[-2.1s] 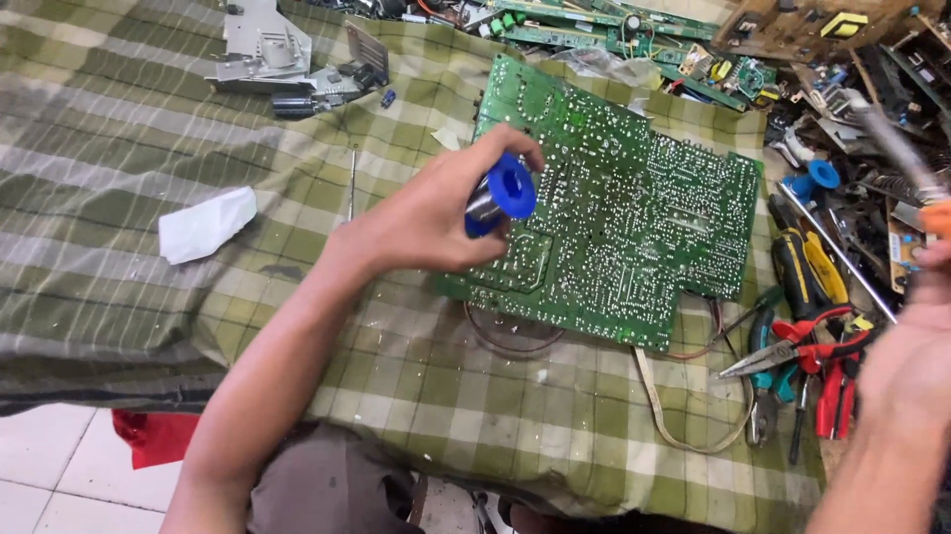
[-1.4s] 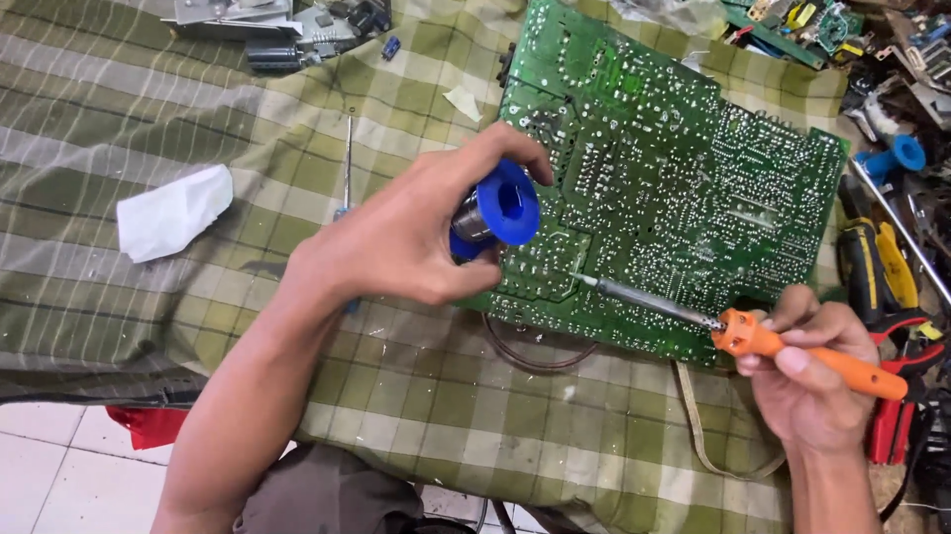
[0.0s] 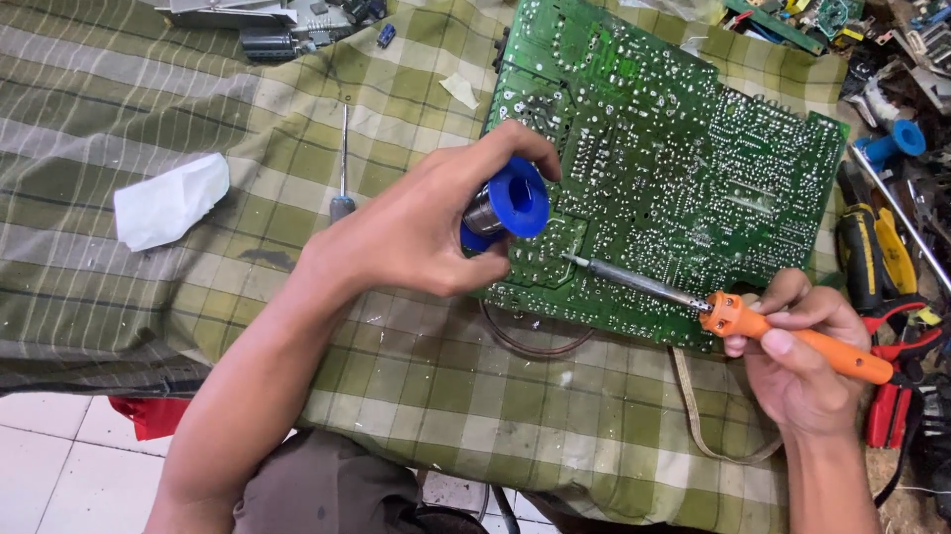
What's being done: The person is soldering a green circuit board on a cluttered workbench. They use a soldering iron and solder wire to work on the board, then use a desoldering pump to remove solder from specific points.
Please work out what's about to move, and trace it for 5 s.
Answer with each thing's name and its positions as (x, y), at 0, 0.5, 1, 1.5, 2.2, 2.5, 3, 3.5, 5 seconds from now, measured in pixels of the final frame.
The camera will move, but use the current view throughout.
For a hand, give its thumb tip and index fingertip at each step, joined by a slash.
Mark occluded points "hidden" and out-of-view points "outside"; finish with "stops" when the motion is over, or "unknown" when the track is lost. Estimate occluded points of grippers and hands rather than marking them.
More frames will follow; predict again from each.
blue solder wire spool: (505, 206) (509, 209) (513, 213) stops
left hand: (506, 261)/(548, 184) (506, 263)/(552, 192) (508, 261)/(559, 191) (511, 265)/(563, 194) (512, 263)/(563, 194) (514, 266)/(564, 197) (510, 266)/(561, 196) (512, 265)/(562, 199) (504, 262)/(563, 189)
right hand: (773, 339)/(783, 328) (768, 343)/(778, 336) (766, 351)/(779, 343) (762, 357)/(779, 350) (763, 360)/(781, 350) (769, 356)/(782, 348) stops

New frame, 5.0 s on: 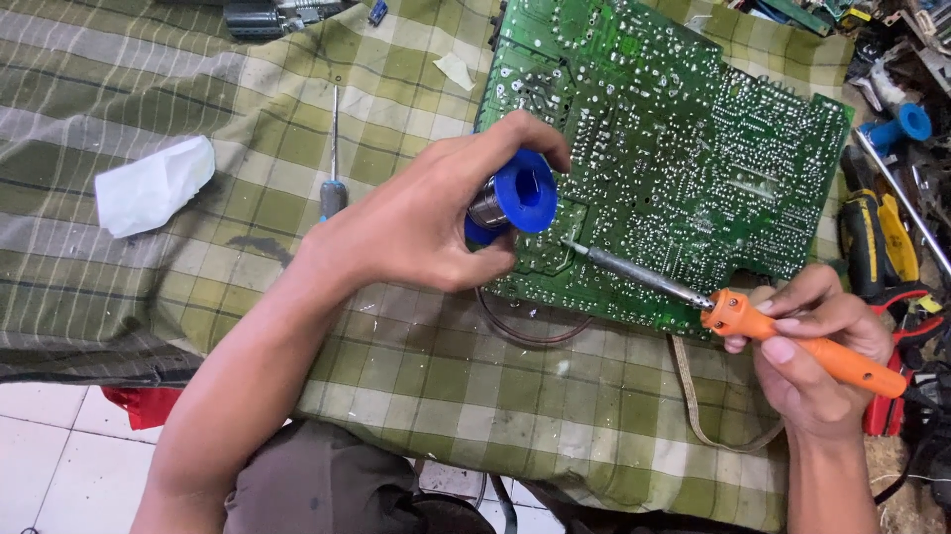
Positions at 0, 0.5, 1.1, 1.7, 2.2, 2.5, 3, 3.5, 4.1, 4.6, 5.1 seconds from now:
orange soldering iron: (728, 313) (723, 313) (722, 311) (718, 313) (719, 316) (720, 316) (725, 309) (723, 312) (715, 342) stops
right hand: (772, 340)/(786, 333) (765, 341)/(782, 335) (761, 333)/(778, 329) (757, 336)/(771, 333) (760, 338)/(780, 340) (760, 339)/(780, 341) (771, 332)/(784, 333) (764, 335)/(784, 334) (748, 368)/(766, 368) (743, 381)/(761, 375) (743, 381)/(758, 376)

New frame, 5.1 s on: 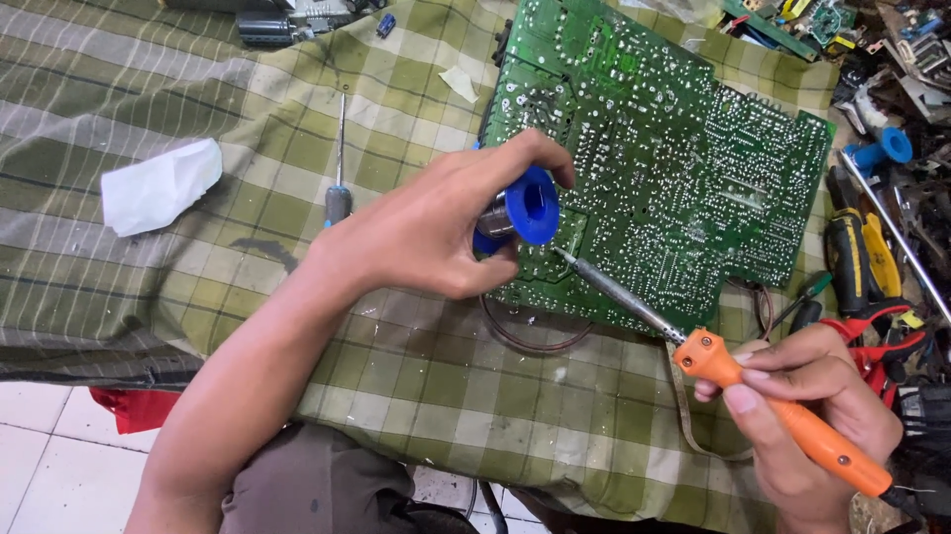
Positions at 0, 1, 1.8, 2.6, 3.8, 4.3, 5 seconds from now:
blue solder wire spool: (517, 211) (522, 215) (469, 139) (382, 139) (369, 143) stops
orange soldering iron: (704, 355) (704, 355) (702, 355) (704, 370) (703, 373) (716, 382) (840, 376)
left hand: (512, 258)/(561, 189) (515, 263)/(562, 199) (473, 191)/(503, 105) (442, 162)/(388, 82) (281, 93)/(229, 52) (467, 195)/(461, 182) (484, 169)/(471, 181)
right hand: (736, 388)/(750, 384) (733, 386)/(753, 387) (730, 390)/(748, 386) (736, 400)/(750, 404) (730, 403)/(741, 402) (741, 415)/(749, 413) (877, 416)/(882, 420)

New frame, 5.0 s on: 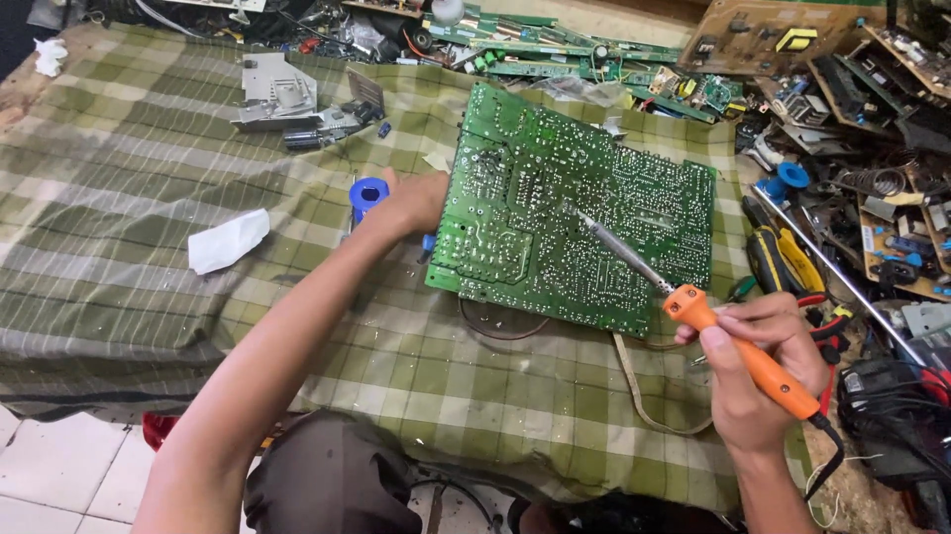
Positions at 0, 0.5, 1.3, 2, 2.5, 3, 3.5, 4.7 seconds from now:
orange soldering iron: (688, 306) (695, 307) (719, 305) (739, 299) (745, 297) (752, 296) (728, 284) (738, 203)
large green circuit board: (565, 215) (564, 215) (562, 216) (562, 210) (564, 187) (571, 176) (561, 210) (580, 167)
blue desoldering pump: (429, 240) hidden hidden (432, 173) (454, 129) (420, 144) (428, 212) (402, 238)
left hand: (451, 209)/(441, 217) (423, 199)/(438, 184) (431, 194)/(437, 186) (414, 197)/(446, 154) (370, 132)/(460, 116) (403, 147)/(381, 136) (432, 231)/(406, 221) (382, 258)/(388, 228)
right hand: (713, 328)/(722, 333) (721, 331)/(730, 337) (747, 329)/(755, 337) (764, 323)/(775, 331) (769, 325)/(789, 338) (776, 324)/(796, 336) (710, 321)/(706, 319) (655, 227)/(668, 240)

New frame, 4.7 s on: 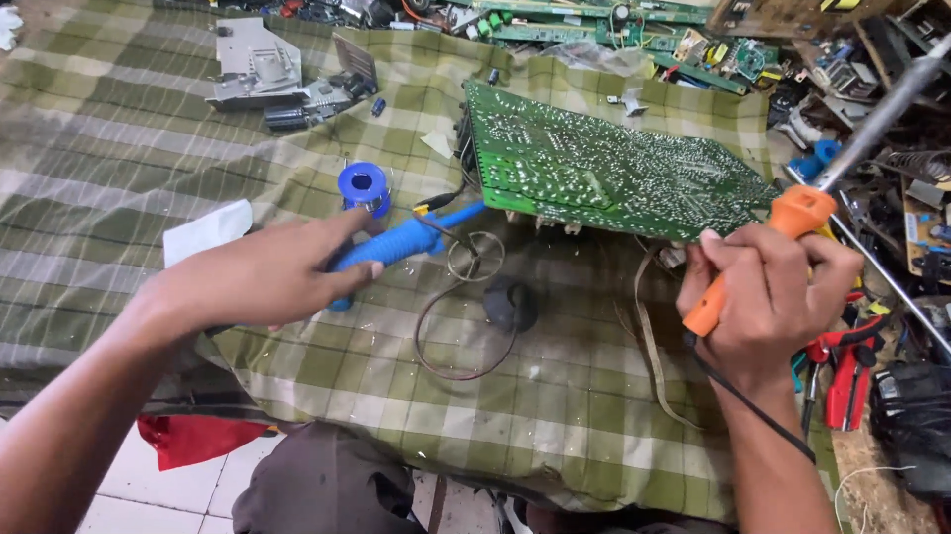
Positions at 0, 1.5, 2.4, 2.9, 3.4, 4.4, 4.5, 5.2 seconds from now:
orange soldering iron: (802, 211) (845, 200) (678, 315) (682, 329) (667, 348) (625, 400) (614, 392) (841, 307)
large green circuit board: (609, 166) (625, 165) (596, 236) (592, 244) stops
blue desoldering pump: (398, 243) (394, 245) (156, 174) (447, 190) (585, 412) (521, 496) (527, 495) (445, 226)
left hand: (375, 271)/(382, 232) (374, 255)/(445, 220) (157, 272)/(124, 229) (453, 259)/(435, 238) (565, 438)/(542, 380) (487, 466)/(474, 482) (488, 464)/(480, 482) (473, 290)/(439, 263)
right hand: (697, 237)/(709, 249) (756, 221)/(757, 248) (628, 356)/(645, 352) (620, 391)/(638, 361) outside (618, 522)/(640, 516) (621, 501)/(618, 503) (835, 384)/(827, 361)

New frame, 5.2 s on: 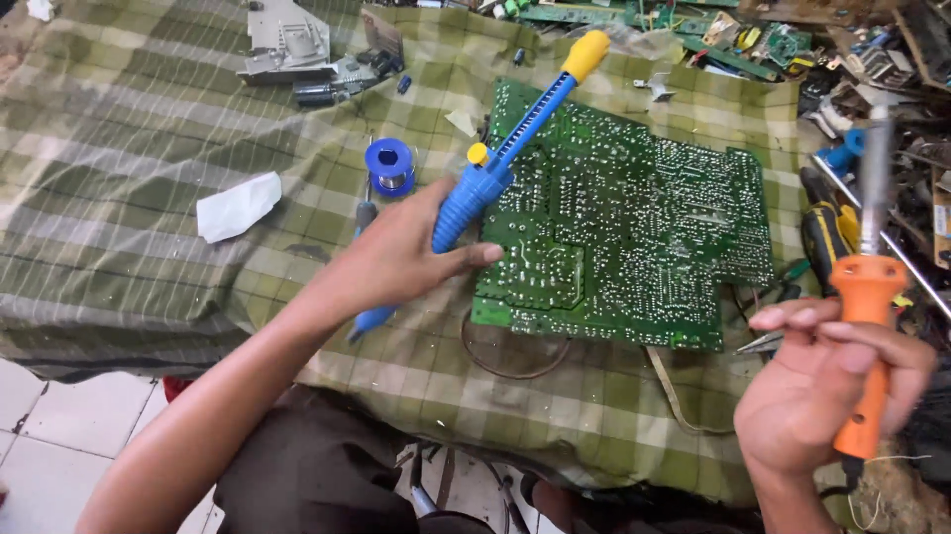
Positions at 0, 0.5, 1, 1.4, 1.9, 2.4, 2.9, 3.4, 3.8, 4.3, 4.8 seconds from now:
orange soldering iron: (866, 277) (905, 277) (870, 290) (767, 311) (672, 338) (652, 342) (649, 341) (646, 349) (637, 364) (650, 338) (652, 328)
large green circuit board: (617, 225) (623, 205) (621, 197) stops
blue desoldering pump: (474, 190) (489, 133) (475, 81) (528, 74) (536, 100) (523, 109) (506, 106) (508, 112) (510, 117) (513, 119) (507, 124)
left hand: (499, 253)/(466, 228) (497, 209)/(524, 129) (515, 4)/(522, 58) (521, 72)/(546, 74) (501, 109)/(556, 109) (495, 116)/(544, 128) (471, 106)/(515, 142) (475, 119)/(529, 118) (482, 116)/(527, 129) (485, 122)/(526, 133) (482, 118)/(512, 145)
right hand: (856, 350)/(848, 332) (887, 335)/(877, 325) (870, 357)/(908, 322) (790, 378)/(818, 346) (718, 370)/(711, 359) (695, 367)/(687, 356) (690, 363)/(684, 354) (685, 373)/(681, 364) (674, 395)/(667, 383) (686, 359)/(683, 358) (691, 341)/(687, 338)

